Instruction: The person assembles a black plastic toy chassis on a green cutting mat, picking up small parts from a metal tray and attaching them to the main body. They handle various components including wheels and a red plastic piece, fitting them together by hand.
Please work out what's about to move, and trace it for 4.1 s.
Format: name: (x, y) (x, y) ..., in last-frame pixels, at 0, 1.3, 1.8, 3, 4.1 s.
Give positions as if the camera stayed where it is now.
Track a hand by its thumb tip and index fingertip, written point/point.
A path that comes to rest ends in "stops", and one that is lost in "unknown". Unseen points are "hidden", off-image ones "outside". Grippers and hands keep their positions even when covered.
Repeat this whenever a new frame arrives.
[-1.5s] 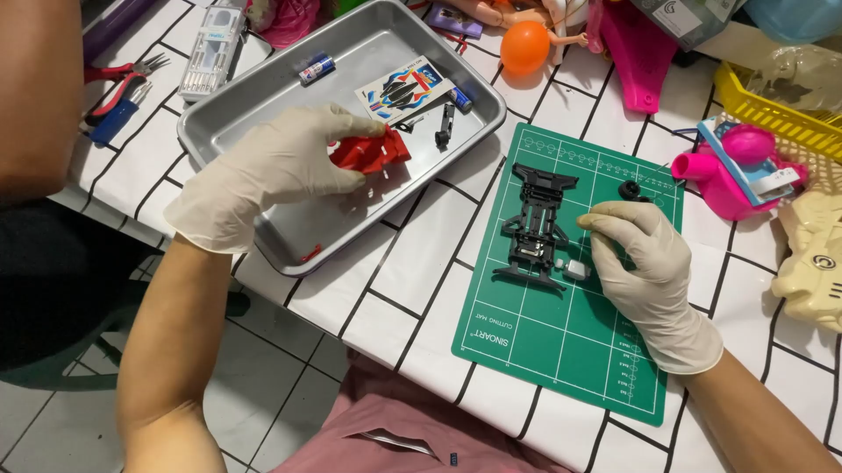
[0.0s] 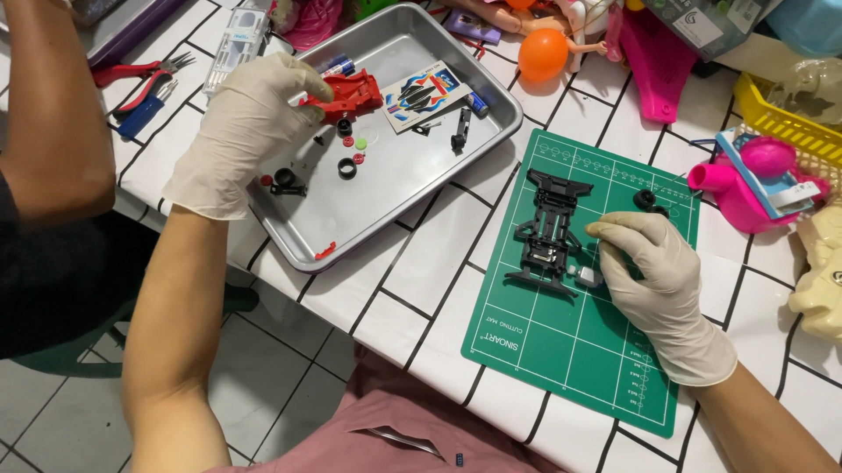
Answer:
red toy car body shell: (342, 95) hidden (326, 93) (326, 93) (386, 82)
colorful sticker sheet: (424, 95) (422, 75) (419, 88) stops
left hand: (319, 111)/(327, 98) (388, 71)/(389, 82) (427, 131)/(415, 124) (317, 85)/(319, 83) (365, 67)/(376, 66)
right hand: (605, 233)/(596, 228) (604, 239)/(590, 232) (598, 240)/(587, 232) (594, 240)/(584, 232) (592, 243)/(581, 238)

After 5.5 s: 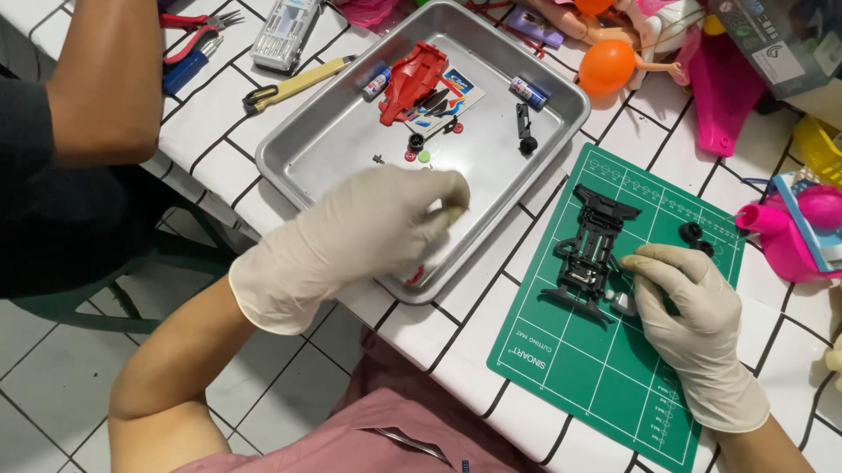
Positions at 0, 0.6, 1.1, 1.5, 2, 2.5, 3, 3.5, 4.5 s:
red toy car body shell: (413, 81) (413, 81) (434, 84) (470, 87) stops
left hand: (454, 212)/(459, 216) (355, 168)/(362, 174) (416, 105)/(418, 111) (415, 98)/(416, 101) (393, 115)/(404, 110) (393, 106)/(399, 105) (389, 103)/(397, 103) (510, 133)/(525, 116) (615, 222)/(657, 203)
right hand: (642, 265)/(630, 260) (639, 261)/(628, 260) (636, 264)/(626, 263) (639, 266)/(627, 264) (650, 263)/(637, 256) (593, 311)/(615, 266) (597, 309)/(612, 268) (610, 313)/(616, 269) (632, 228)/(646, 228)

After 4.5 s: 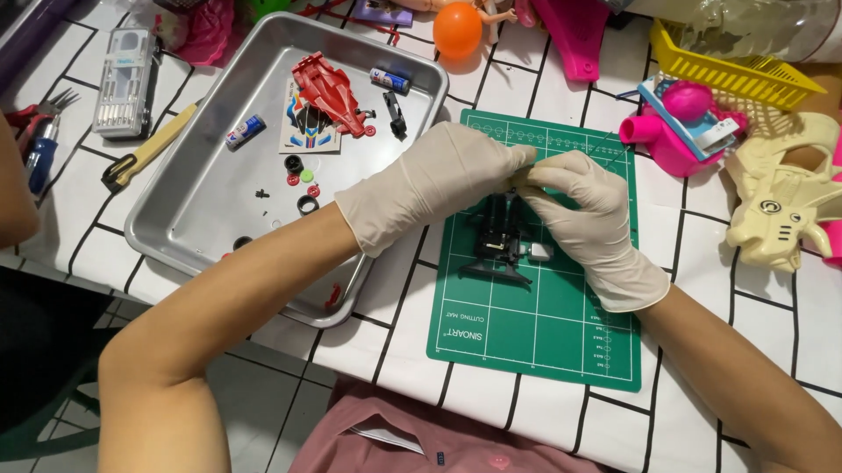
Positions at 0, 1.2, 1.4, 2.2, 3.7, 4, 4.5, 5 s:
black toy car chassis: (499, 234) (498, 225) (498, 227) (498, 229) (515, 229) (526, 232) (541, 239) (546, 241)
left hand: (503, 179)/(531, 150) (487, 217)/(501, 165) (487, 217)/(499, 169) (486, 222)/(492, 188) (484, 219)/(496, 195) (488, 247)/(505, 198) (519, 206)/(524, 204) (514, 205)/(559, 178)
right hand: (512, 182)/(521, 178) (508, 169)/(500, 182) (506, 171)/(501, 182) (508, 182)/(506, 189) (557, 202)/(545, 191) (572, 200)/(553, 187) (585, 199)/(571, 197) (571, 211)/(573, 189)

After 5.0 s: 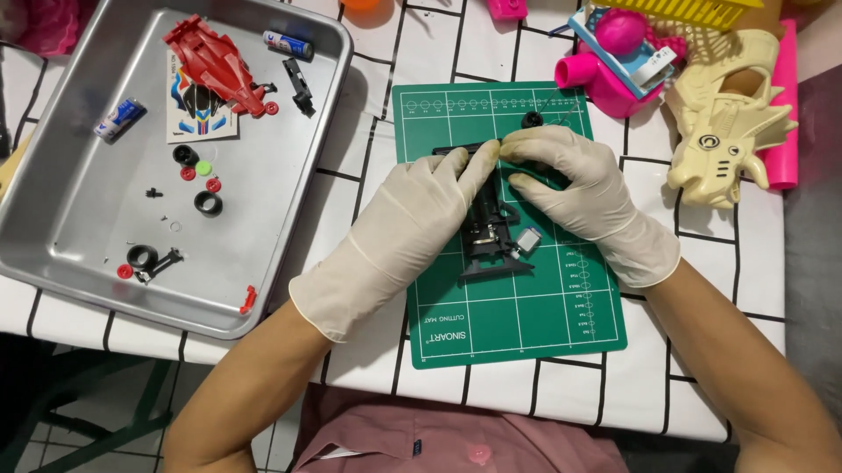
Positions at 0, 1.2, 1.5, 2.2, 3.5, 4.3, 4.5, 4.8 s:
tiny black plastic clip: (154, 193) (154, 193) (154, 193) (154, 193) hidden (510, 136) (492, 140) (488, 144)
left hand: (446, 177)/(488, 141) (452, 197)/(456, 176) (456, 190)/(446, 186) (434, 169)/(446, 181) (134, 182)/(162, 175) (504, 143)/(508, 121) (487, 149)/(492, 128) (483, 149)/(483, 113)
right hand: (507, 176)/(505, 152) (505, 178)/(482, 171) (507, 177)/(478, 168) (510, 172)/(473, 169) (519, 165)/(524, 159) (522, 139)/(532, 109) (501, 137)/(506, 112) (491, 146)/(499, 122)

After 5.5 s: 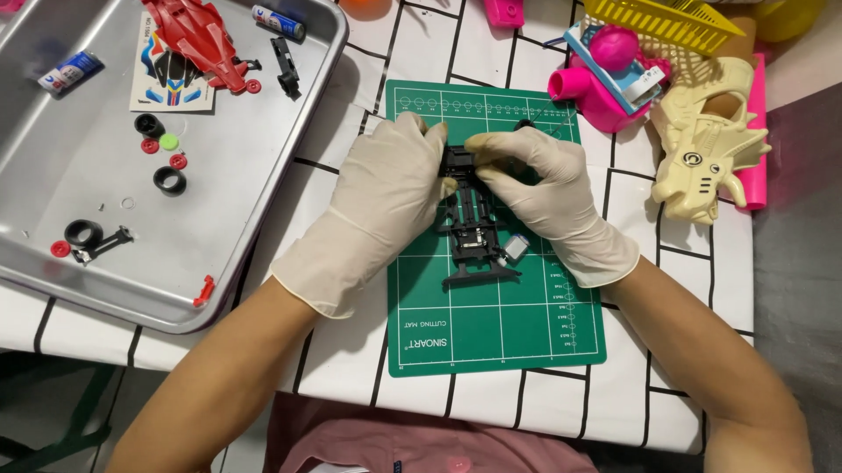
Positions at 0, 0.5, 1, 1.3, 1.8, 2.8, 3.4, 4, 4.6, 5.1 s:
left hand: (451, 186)/(442, 130) (449, 197)/(432, 140) (454, 177)/(444, 149) (454, 176)/(448, 149) (456, 183)/(451, 153) (453, 177)/(455, 152) (465, 181)/(454, 154) (462, 177)/(451, 151) (452, 178)/(446, 150) (457, 176)/(444, 147)
right hand: (470, 163)/(471, 147) (467, 164)/(465, 149) (468, 163)/(470, 154) (473, 163)/(476, 159) (474, 167)/(474, 167) (475, 168)/(476, 166) (474, 170)/(475, 171) (475, 172)/(478, 168) (467, 177)/(471, 165) (478, 168)/(473, 160)

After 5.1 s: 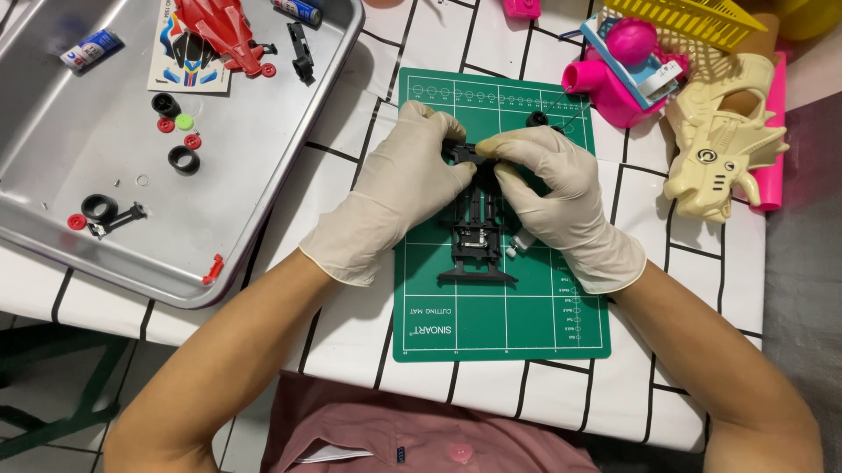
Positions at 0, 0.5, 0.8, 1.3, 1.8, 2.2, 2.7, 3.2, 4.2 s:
left hand: (470, 167)/(457, 138) (467, 153)/(457, 127) (474, 124)/(481, 97) (145, 71)/(134, 13) (103, 123)/(135, 97) (168, 139)/(204, 120) (161, 123)/(183, 119) (418, 149)/(435, 152) (463, 177)/(469, 172)
right hand: (492, 159)/(487, 150) (498, 155)/(493, 147) (514, 154)/(507, 144) (512, 155)/(503, 146) (514, 155)/(501, 149) (514, 157)/(499, 149) (515, 157)/(501, 148) (529, 152)/(515, 146) (540, 254)/(530, 226)

